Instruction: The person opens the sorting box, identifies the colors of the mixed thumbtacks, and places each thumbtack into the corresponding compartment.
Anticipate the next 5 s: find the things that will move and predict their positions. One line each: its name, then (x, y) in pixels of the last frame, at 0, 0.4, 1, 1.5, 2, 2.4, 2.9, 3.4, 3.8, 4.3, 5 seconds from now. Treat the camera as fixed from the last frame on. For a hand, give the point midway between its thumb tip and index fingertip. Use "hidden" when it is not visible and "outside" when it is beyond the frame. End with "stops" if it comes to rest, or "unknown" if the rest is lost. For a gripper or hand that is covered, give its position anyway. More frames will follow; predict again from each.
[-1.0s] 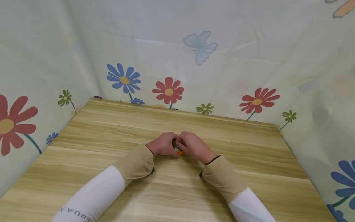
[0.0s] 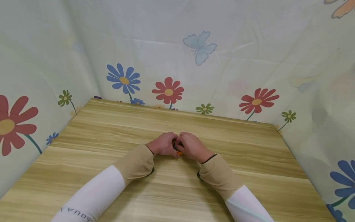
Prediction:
right hand: (179, 146) (179, 146) (179, 146) (179, 147) (179, 146) (182, 143) (188, 141) (191, 143) (191, 143) (192, 141) (191, 137)

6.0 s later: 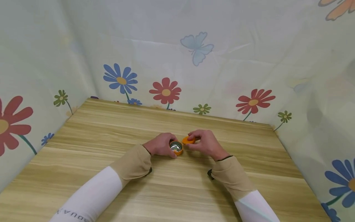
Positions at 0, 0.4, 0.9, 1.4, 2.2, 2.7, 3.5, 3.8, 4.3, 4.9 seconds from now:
round orange tin lid: (189, 141) (189, 140) (189, 141) (187, 140) (184, 142) (181, 145) stops
right hand: (190, 143) (189, 141) (189, 141) (187, 142) (186, 145) (183, 148) (181, 149) stops

